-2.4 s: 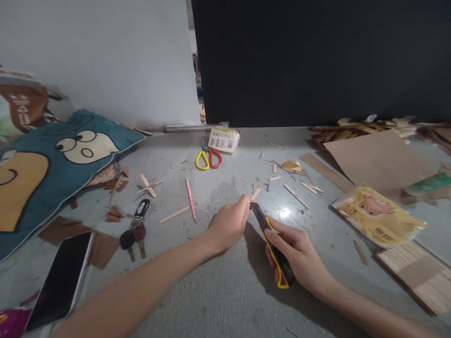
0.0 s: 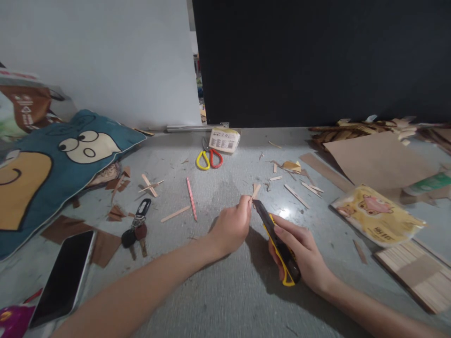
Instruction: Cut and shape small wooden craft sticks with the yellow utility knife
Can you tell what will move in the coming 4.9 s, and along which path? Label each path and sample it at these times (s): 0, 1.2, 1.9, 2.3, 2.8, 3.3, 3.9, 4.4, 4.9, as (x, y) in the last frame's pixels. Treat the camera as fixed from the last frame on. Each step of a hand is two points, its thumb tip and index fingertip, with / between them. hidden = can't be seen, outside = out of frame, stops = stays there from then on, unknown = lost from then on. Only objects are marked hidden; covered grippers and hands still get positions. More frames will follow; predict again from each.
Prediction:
yellow and black utility knife: (277, 244) (275, 246) (273, 246) (276, 248) (274, 244) (274, 226) (277, 258) stops
flat wooden craft stick: (254, 194) (254, 196) (254, 197) (239, 185) (242, 184) (234, 182) (231, 183) (227, 185) (234, 186)
thin wooden strip: (254, 188) (254, 188) (254, 188) (254, 188) (254, 188) (254, 188) (250, 190) (240, 190) (239, 192)
left hand: (250, 205)/(251, 209) (240, 214)/(250, 196) (241, 218)/(251, 193) (240, 191)/(246, 190) (242, 192)/(242, 191) (237, 189)/(234, 193) (234, 189)/(234, 188) (234, 190)/(229, 191) (234, 194)/(236, 195)
right hand: (271, 224)/(257, 221) (265, 224)/(262, 234) (262, 223)/(265, 239) (266, 228)/(265, 241) (267, 226)/(257, 230) (272, 218)/(272, 229) (251, 192)/(255, 194) (242, 195)/(237, 197) (243, 197)/(240, 208)

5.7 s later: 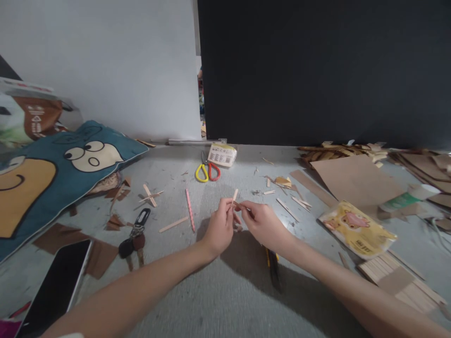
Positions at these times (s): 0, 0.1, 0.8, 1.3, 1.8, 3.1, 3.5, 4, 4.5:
yellow and black utility knife: (273, 266) (273, 266) (273, 266) (273, 266) (273, 266) (273, 266) (273, 266) (265, 244) (286, 274)
flat wooden craft stick: (235, 198) (237, 198) (233, 197) (237, 197) (230, 194) (226, 193) (228, 192) (233, 194) (240, 206)
thin wooden strip: (239, 206) (239, 205) (238, 204) (241, 204) (235, 203) (234, 203) (260, 218) (254, 224) (278, 225)
left hand: (236, 207)/(237, 206) (235, 207)/(238, 207) (236, 207)/(239, 204) (238, 208)/(239, 204) (234, 202)/(231, 199) (234, 199)/(231, 195) (232, 199)/(230, 191) (235, 201)/(233, 202) (235, 205)/(234, 210)
right hand: (241, 209)/(240, 222) (242, 209)/(241, 222) (242, 209)/(241, 219) (244, 209)/(241, 220) (240, 212)/(232, 208) (241, 220)/(233, 209) (267, 216)/(268, 213) (268, 247)/(270, 235) (286, 267)/(284, 269)

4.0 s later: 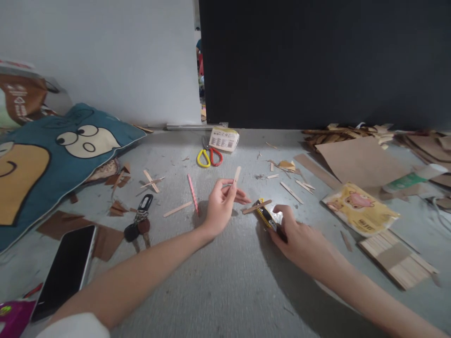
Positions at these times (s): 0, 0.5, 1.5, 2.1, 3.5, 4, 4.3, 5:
yellow and black utility knife: (271, 223) (296, 247) (287, 192) (288, 207) (272, 207) (279, 210) stops
flat wooden craft stick: (236, 177) (243, 189) (246, 204) (237, 179) (253, 192) (265, 204) stops
thin wooden strip: (256, 207) (282, 206) hidden hidden hidden hidden hidden hidden
left hand: (239, 184)/(235, 186) (238, 188)/(236, 194) (239, 197)/(237, 206) (234, 187)/(233, 191) (252, 198)/(246, 215) (263, 212)/(255, 228) stops
right hand: (271, 228)/(272, 217) (290, 245)/(287, 247) (277, 192)/(273, 182) (268, 204)/(270, 197) (263, 210)/(266, 213) (282, 201)/(284, 218) stops

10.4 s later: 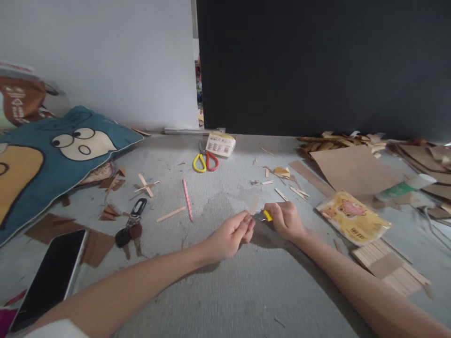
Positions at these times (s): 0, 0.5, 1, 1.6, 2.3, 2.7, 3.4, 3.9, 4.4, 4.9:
left hand: (253, 216)/(247, 233) (256, 218)/(248, 236) (256, 219)/(247, 236) (257, 223)/(247, 238) (256, 221)/(247, 237) (253, 216)/(246, 234) (245, 209)/(244, 226) (253, 214)/(245, 232) (253, 216)/(247, 234) (257, 218)/(249, 233)

